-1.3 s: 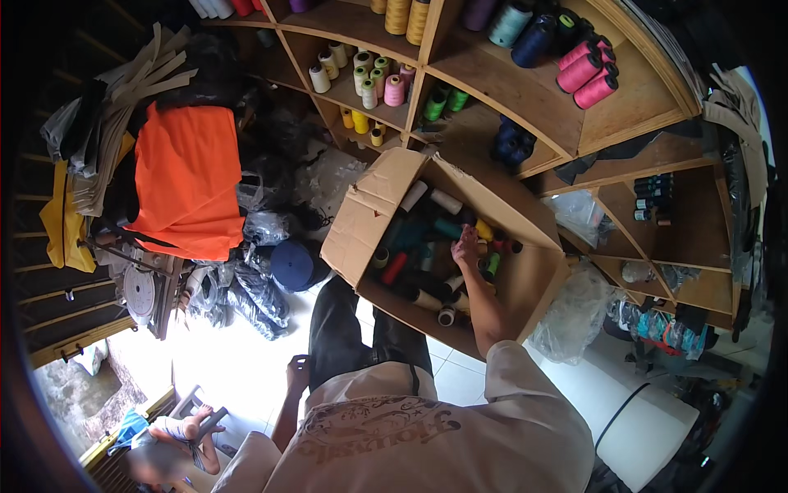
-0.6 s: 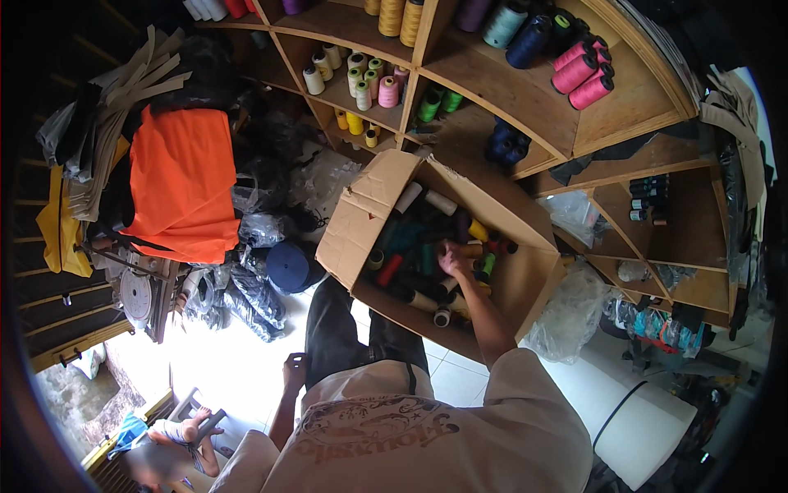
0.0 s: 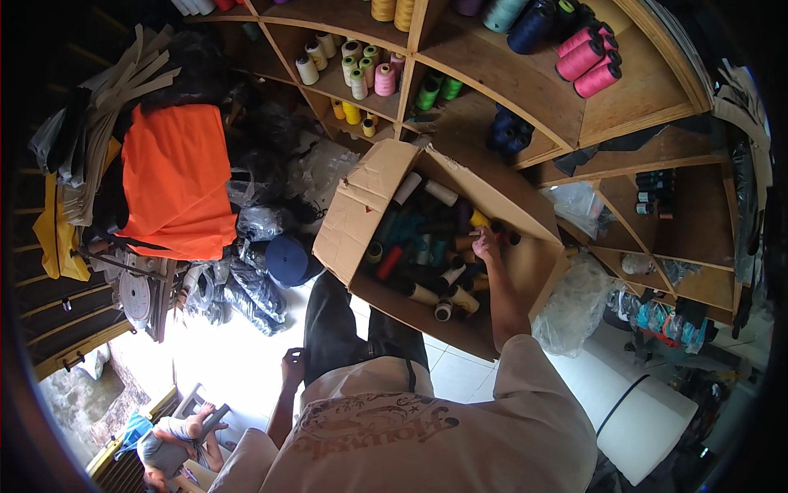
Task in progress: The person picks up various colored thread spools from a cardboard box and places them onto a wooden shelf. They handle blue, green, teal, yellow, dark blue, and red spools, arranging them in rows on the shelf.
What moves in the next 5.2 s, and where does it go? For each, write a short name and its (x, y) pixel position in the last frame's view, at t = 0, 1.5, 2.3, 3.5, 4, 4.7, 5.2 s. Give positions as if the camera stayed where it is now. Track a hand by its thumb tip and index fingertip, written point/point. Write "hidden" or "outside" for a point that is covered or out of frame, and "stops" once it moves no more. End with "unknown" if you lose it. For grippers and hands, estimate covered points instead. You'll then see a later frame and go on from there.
bright blue thread spool: hidden (472, 258) (400, 310) (453, 259) (461, 258) (434, 321) (457, 290)
left hand: (302, 354)/(302, 351) (296, 328)/(293, 321) (436, 332)/(420, 321) (389, 234)/(445, 286) (416, 297)/(415, 318) (456, 261)/(435, 283) (421, 259)/(427, 291)
right hand: (474, 242)/(476, 229) (477, 252)/(484, 241) (435, 289)/(414, 255) (489, 272)/(501, 238) (505, 282)/(523, 251) (477, 324)/(484, 289) (523, 297)/(517, 257)

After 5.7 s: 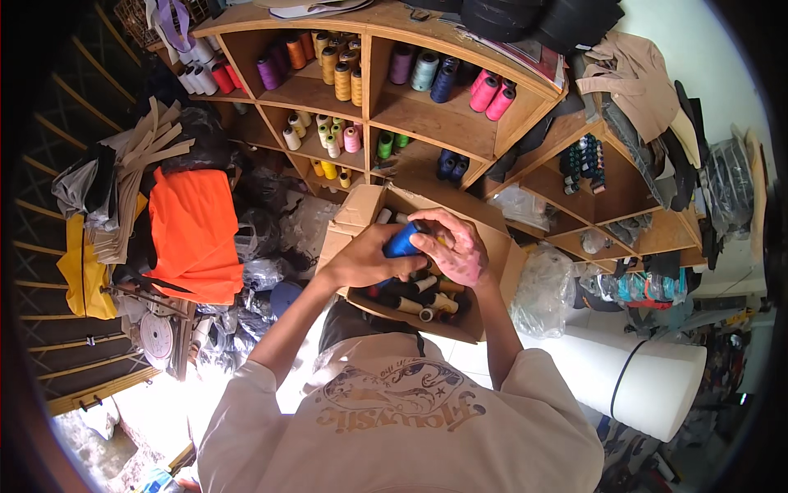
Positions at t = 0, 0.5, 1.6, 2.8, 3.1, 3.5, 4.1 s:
bright blue thread spool: (404, 242) (389, 226) (400, 247) (390, 278) (384, 297) (372, 287) (361, 264)
left hand: (423, 266)/(420, 255) (392, 226)/(379, 217) (392, 260)/(386, 189) (399, 291)/(387, 278) (391, 305)/(379, 295) (390, 299)/(380, 302) (393, 276)/(387, 270)
right hand: (414, 242)/(414, 219) (393, 211)/(409, 212) (412, 260)/(407, 255) (466, 299)/(466, 293) (460, 303)/(461, 294) (460, 299)/(463, 286) (432, 267)/(424, 241)

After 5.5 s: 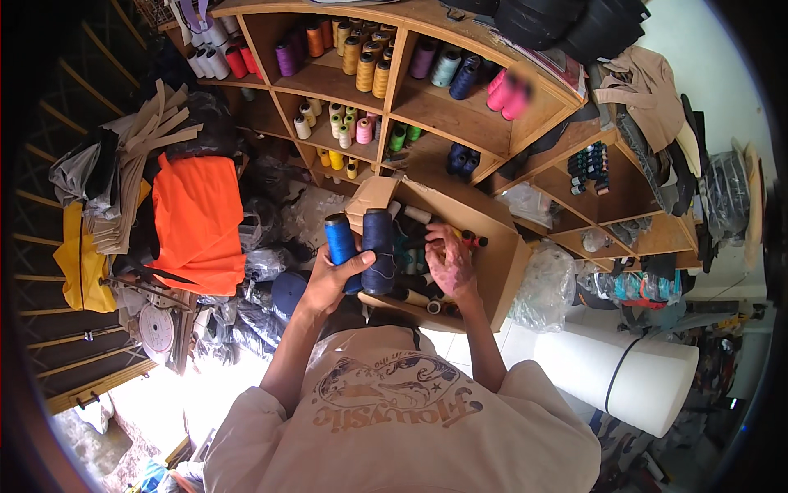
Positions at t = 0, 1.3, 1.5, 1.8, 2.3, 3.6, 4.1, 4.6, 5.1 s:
bright blue thread spool: (342, 248) (361, 240) (354, 238) (334, 242) (363, 275) (366, 277) (377, 262) (410, 226) (435, 142)
dark navy thread spool: (377, 251) (396, 254) (393, 249) (429, 213) (461, 179) (461, 166) (448, 157) stops
left hand: (373, 257)/(361, 248) (399, 263)/(379, 249) (395, 260)/(377, 243) (363, 244)/(358, 241) (388, 276)/(380, 278) (390, 279)/(382, 283) (394, 270)/(390, 267) (419, 243)/(405, 226) (393, 282)/(376, 261)
right hand: (429, 248)/(429, 235) (407, 240)/(400, 227) (401, 238)/(399, 224) (440, 212)/(448, 199) (459, 182)/(466, 167) (473, 164)/(471, 149) (417, 225)/(406, 214) (421, 218)/(421, 210) (437, 141)/(447, 130)

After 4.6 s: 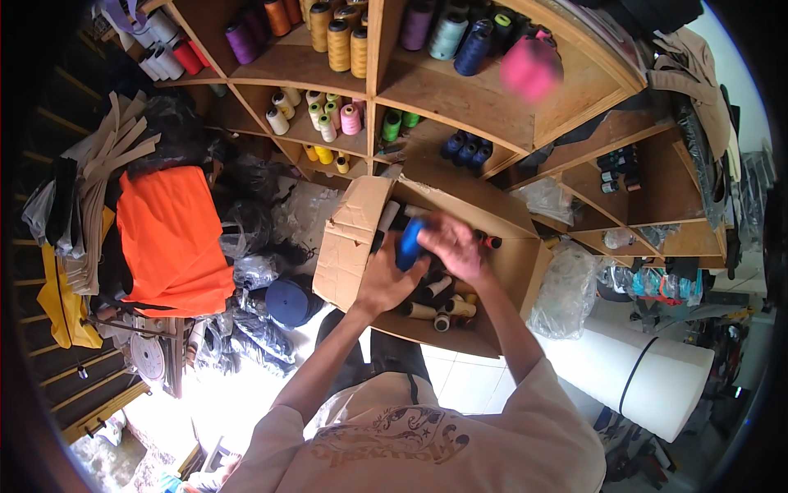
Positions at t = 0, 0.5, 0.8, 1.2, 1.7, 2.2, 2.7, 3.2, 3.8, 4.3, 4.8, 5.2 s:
bright blue thread spool: (409, 243) (437, 128) hidden hidden hidden hidden hidden hidden hidden hidden hidden hidden
neon green thread spool: (477, 264) (477, 264) (477, 264) (477, 264) (477, 264) (477, 264) (477, 260) (475, 262) (496, 405) (486, 365) (414, 328) (400, 325)
left hand: (421, 266)/(403, 242) (391, 305)/(371, 280) (388, 314)/(376, 293) (391, 310)/(381, 294) (389, 324)/(391, 308) (387, 335)/(385, 321) (390, 338)/(389, 326) (403, 334)/(400, 316) (441, 323)/(441, 278) (451, 328)/(425, 292) (395, 305)/(371, 288) (390, 318)/(369, 301)
right hand: (423, 233)/(423, 221) (439, 126)/(450, 113) (440, 118)/(447, 108) (436, 113)/(445, 107) (438, 176)/(438, 171) (464, 308)/(467, 300) (468, 269)/(475, 263) (475, 275)/(475, 272) (468, 342)/(433, 316) (413, 334)/(439, 302) (464, 279)/(471, 267) (464, 276)/(471, 267)

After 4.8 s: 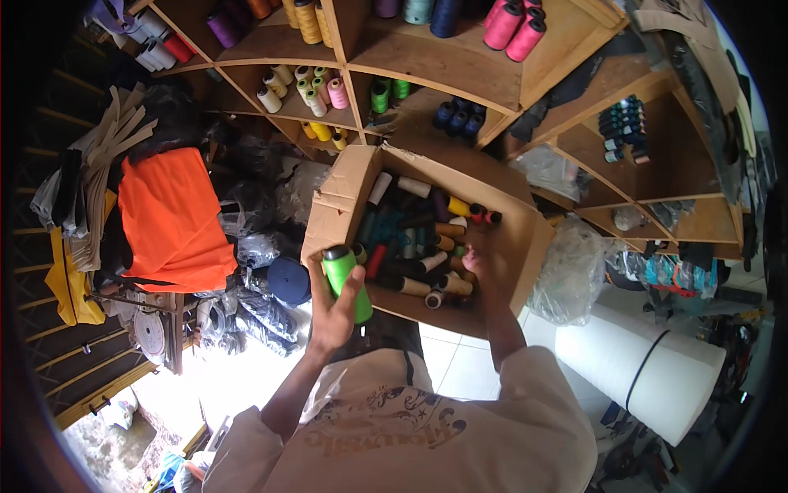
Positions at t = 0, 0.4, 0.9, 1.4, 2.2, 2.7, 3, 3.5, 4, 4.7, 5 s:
neon green thread spool: (347, 285) (350, 290) (337, 294) (188, 265) (138, 235) (114, 246) (166, 244) (241, 224) (294, 232) (302, 237) (294, 222)
neon green thread spool: (459, 246) (459, 241) (459, 232) (267, 268) (156, 248) (136, 272) (187, 285) (331, 218) (404, 102) (395, 97) (395, 92)
left hand: (360, 270)/(341, 253) (363, 286)/(346, 270) (357, 275)/(353, 267) (318, 238)/(307, 206) (305, 216)/(287, 186) (319, 219)/(296, 185) (329, 224)/(317, 193) (280, 191)/(331, 194) (290, 235)/(324, 232) (307, 245)/(335, 243) (307, 237)/(331, 225)
right hand: (462, 255)/(471, 243) (465, 254)/(473, 244) (478, 254)/(479, 249) (367, 278)/(358, 237) (321, 270)/(318, 260) (368, 235)/(358, 201) (326, 271)/(348, 229) (409, 232)/(391, 216) (392, 123)/(422, 107) (396, 114)/(417, 98) (416, 112)/(426, 107)

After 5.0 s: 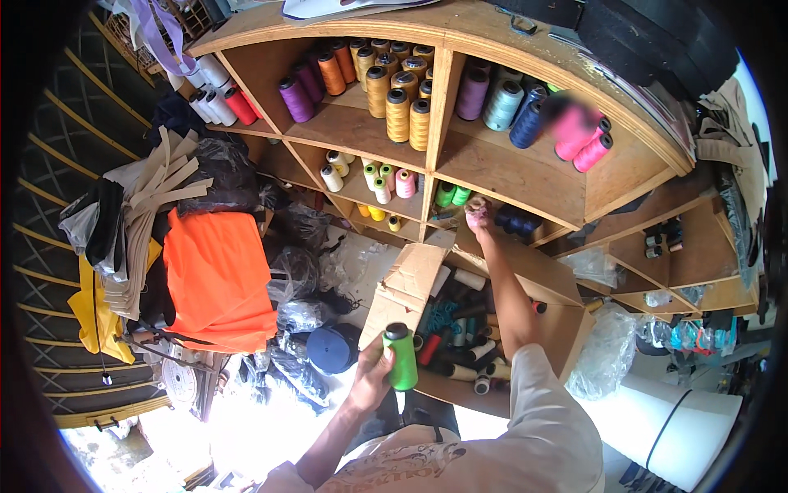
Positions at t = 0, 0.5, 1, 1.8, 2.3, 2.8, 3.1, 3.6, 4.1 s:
neon green thread spool: (400, 356) (427, 323) (459, 212) (441, 204) stops
left hand: (390, 352)/(406, 334) (444, 330)/(417, 294) (384, 352)/(372, 336) (371, 372)/(364, 362) (370, 384)/(366, 376) (391, 400)/(388, 391) (350, 412)/(345, 406) (356, 416)/(351, 410) (362, 419)/(358, 413)
right hand: (463, 203)/(471, 197) (443, 329)/(435, 294) (451, 217)/(463, 198) (437, 208)/(455, 193) (445, 213)/(461, 193) (462, 347)/(460, 345) (467, 377)/(467, 376) (495, 380)/(491, 377) (478, 362)/(476, 357)

